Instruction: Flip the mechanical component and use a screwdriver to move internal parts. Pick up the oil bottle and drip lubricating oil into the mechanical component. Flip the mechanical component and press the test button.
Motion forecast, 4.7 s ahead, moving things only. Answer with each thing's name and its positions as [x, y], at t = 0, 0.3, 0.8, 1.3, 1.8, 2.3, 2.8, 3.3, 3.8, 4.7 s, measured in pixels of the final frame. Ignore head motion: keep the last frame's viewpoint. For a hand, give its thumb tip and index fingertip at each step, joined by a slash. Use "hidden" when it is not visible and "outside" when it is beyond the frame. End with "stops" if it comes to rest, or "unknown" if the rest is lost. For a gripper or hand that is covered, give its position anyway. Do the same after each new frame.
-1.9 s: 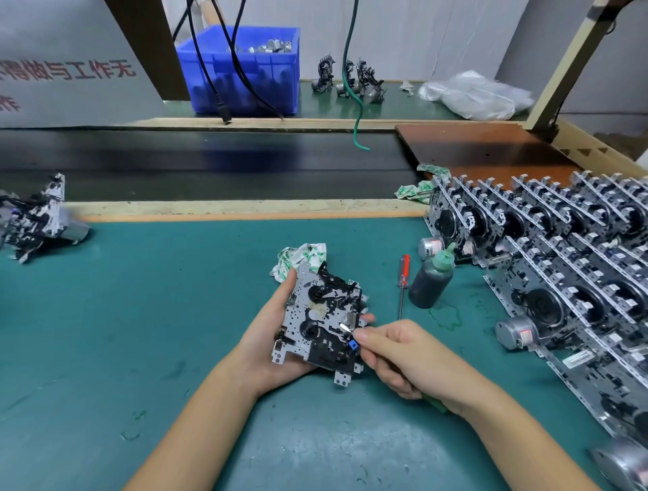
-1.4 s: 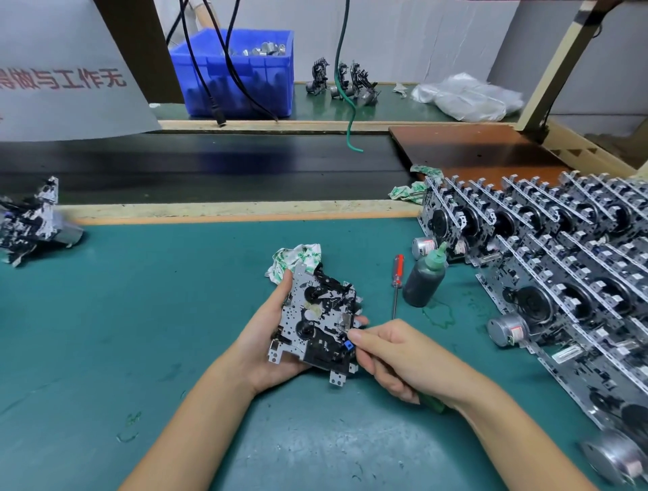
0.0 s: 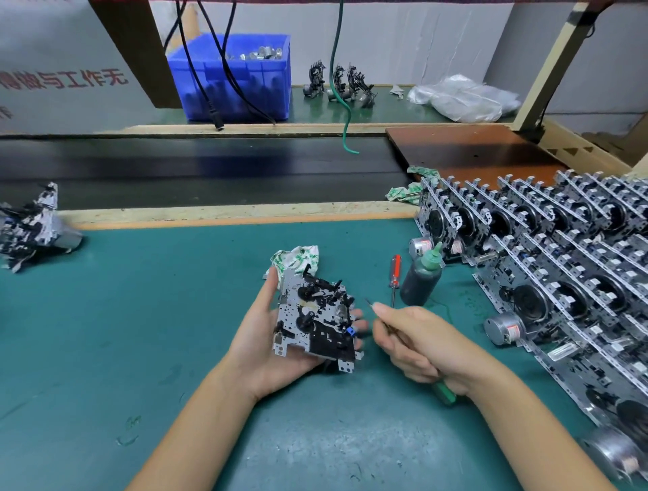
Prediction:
metal cassette mechanism: [316, 319] [313, 311] [305, 310] [316, 322] [316, 322] [316, 322] [316, 321] [318, 321] [335, 354] [341, 365]
green-handled screwdriver: [413, 354] [407, 353] [402, 331] stops
left hand: [279, 266]/[345, 297] [265, 263]/[340, 291] [268, 267]/[334, 275] [295, 277]/[350, 289] [296, 277]/[348, 290] [295, 277]/[347, 288] [294, 276]/[345, 288] [267, 267]/[347, 294] [313, 278]/[365, 325] [356, 434]/[280, 419]
right hand: [369, 302]/[389, 349] [369, 308]/[369, 336] [407, 274]/[432, 249] [403, 273]/[413, 261] [427, 267]/[413, 277] [417, 273]/[403, 278] [418, 273]/[404, 278] [410, 279]/[438, 255] [374, 375]/[372, 288] [373, 398]/[404, 380]

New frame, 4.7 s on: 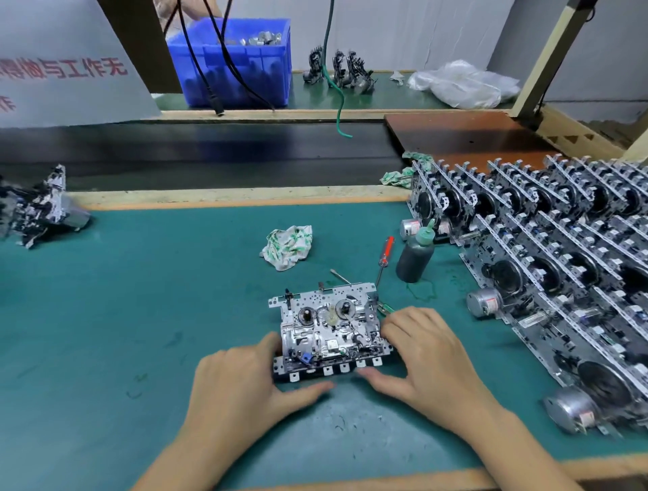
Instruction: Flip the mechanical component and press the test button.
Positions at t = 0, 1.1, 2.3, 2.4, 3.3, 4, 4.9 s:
metal cassette mechanism: [329, 330] [345, 329] [348, 327] [346, 323] [350, 337] [338, 321] [354, 312]
left hand: [338, 386]/[272, 375] [346, 378]/[288, 373] [332, 349]/[280, 369] [330, 349]/[283, 368] [358, 396]/[304, 384] [289, 301]/[278, 345] [351, 288]/[356, 283]
right hand: [357, 360]/[388, 346] [358, 363]/[403, 356] [365, 370]/[404, 354] [365, 372]/[407, 356] [367, 366]/[411, 357] [372, 296]/[405, 352] [349, 323]/[352, 293]

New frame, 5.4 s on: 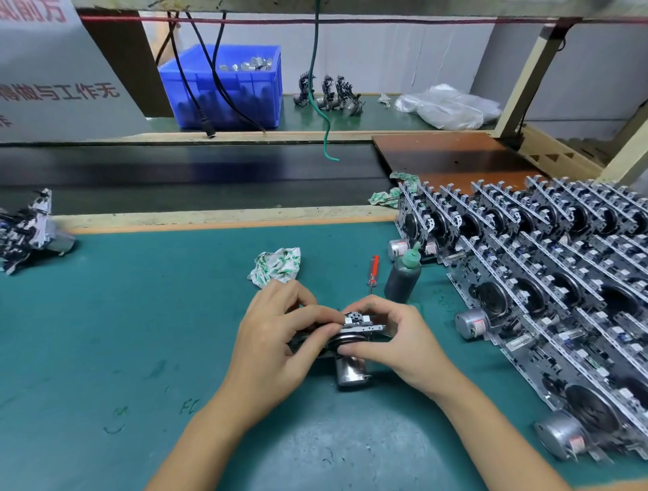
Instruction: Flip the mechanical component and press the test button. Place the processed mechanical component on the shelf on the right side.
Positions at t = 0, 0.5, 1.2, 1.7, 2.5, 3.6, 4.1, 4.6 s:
metal cassette mechanism: [339, 339] [338, 340] [337, 340] [326, 338] [490, 243] [420, 291] [454, 298] hidden
left hand: [335, 315]/[342, 315] [337, 313]/[345, 316] [343, 317]/[350, 308] [313, 315]/[307, 314] [484, 283]/[478, 257] [411, 314]/[410, 298] [448, 310]/[439, 310] [431, 333]/[438, 310]
right hand: [336, 352]/[339, 320] [348, 350]/[355, 335] [365, 331]/[358, 306] [308, 324]/[342, 314] [509, 199]/[545, 241] [420, 250]/[446, 280] [453, 253]/[482, 280] [402, 248]/[421, 256]

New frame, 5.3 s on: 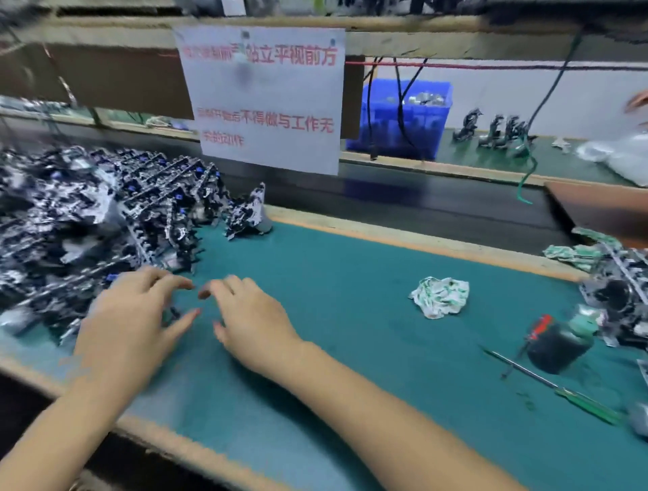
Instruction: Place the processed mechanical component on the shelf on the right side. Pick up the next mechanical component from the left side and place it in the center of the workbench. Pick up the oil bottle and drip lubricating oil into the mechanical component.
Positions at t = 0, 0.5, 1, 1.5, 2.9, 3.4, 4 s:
metal cassette mechanism: [96, 309] [172, 324] [482, 369] [526, 409] [532, 409] [524, 405] [498, 402]
oil bottle with green nozzle: [562, 342] [562, 342] [562, 342] [562, 342] [590, 339] [644, 382] [550, 402]
left hand: [195, 310]/[181, 292] [170, 337]/[159, 308] [457, 389]/[455, 360] [508, 485]/[512, 347] [518, 487]/[517, 344] [511, 477]/[488, 324] [513, 469]/[495, 356]
right hand: [216, 310]/[205, 287] [185, 288]/[170, 274] [496, 390]/[502, 366] [572, 439]/[566, 431] [571, 326]/[568, 318] [589, 364]/[618, 354] [527, 380]/[542, 399]

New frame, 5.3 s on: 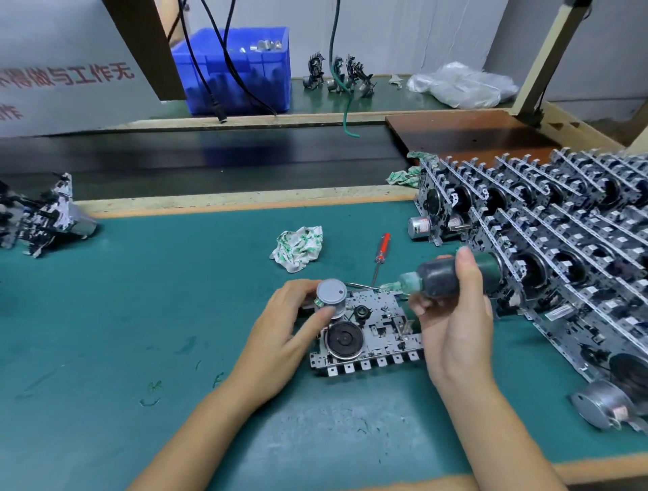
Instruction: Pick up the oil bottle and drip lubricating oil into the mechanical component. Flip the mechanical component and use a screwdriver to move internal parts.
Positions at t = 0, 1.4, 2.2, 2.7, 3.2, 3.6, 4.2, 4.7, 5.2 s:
metal cassette mechanism: [364, 330] [338, 306] [324, 299] [317, 295] [360, 328] [346, 333] [333, 285] [315, 283] [319, 291]
green-handled screwdriver: [371, 288] [371, 288] [371, 288] [371, 288] [371, 288] [371, 288] [371, 288] [369, 288] [393, 284]
oil bottle with green nozzle: [451, 277] [425, 289] [427, 253] [351, 219] [352, 213] stops
left hand: [337, 308]/[336, 288] [390, 307]/[364, 348] unknown
right hand: [460, 252]/[439, 259] [418, 267]/[401, 268] [427, 243]/[420, 240] [340, 224]/[353, 203] [377, 311]/[360, 247] [352, 389]/[347, 280] [368, 297]/[301, 292] [358, 287]/[362, 281] [374, 267]/[374, 275]

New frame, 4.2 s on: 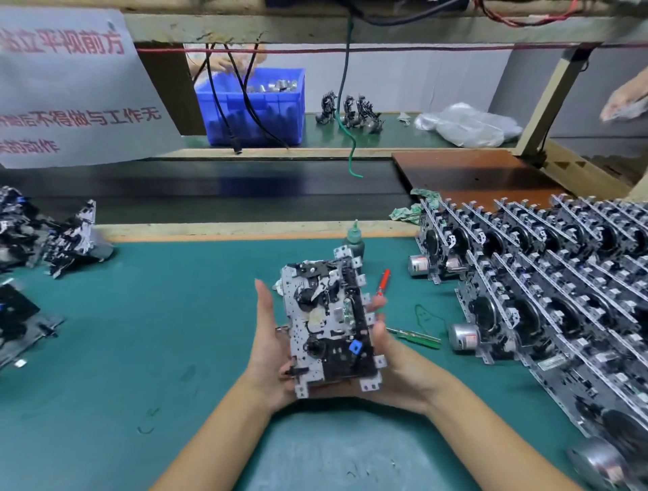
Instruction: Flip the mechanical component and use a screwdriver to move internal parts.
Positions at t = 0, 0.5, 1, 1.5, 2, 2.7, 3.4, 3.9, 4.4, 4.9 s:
metal cassette mechanism: [329, 324] [313, 319] [317, 326] [320, 333] [321, 332] [324, 333] [322, 332] [318, 322] [327, 372] [341, 350]
green-handled screwdriver: [400, 333] [367, 324] [389, 323] [393, 370] [392, 369] [403, 377] [401, 378] [400, 312] [392, 321] [392, 321]
left hand: [273, 273]/[350, 294] [298, 281]/[341, 283] [289, 280]/[345, 300] [295, 281]/[351, 311] [298, 282]/[354, 310] [301, 286]/[353, 315] [294, 284]/[350, 311] [273, 274]/[346, 305] [299, 288]/[345, 352] [335, 383]/[283, 380]
right hand: [357, 343]/[299, 327] [356, 322]/[361, 316] [372, 304]/[371, 313] [345, 337]/[359, 373] [347, 334]/[363, 371] [346, 334]/[388, 372] [348, 330]/[385, 382] [388, 294]/[378, 327] [369, 399]/[381, 352] [367, 384]/[400, 374]

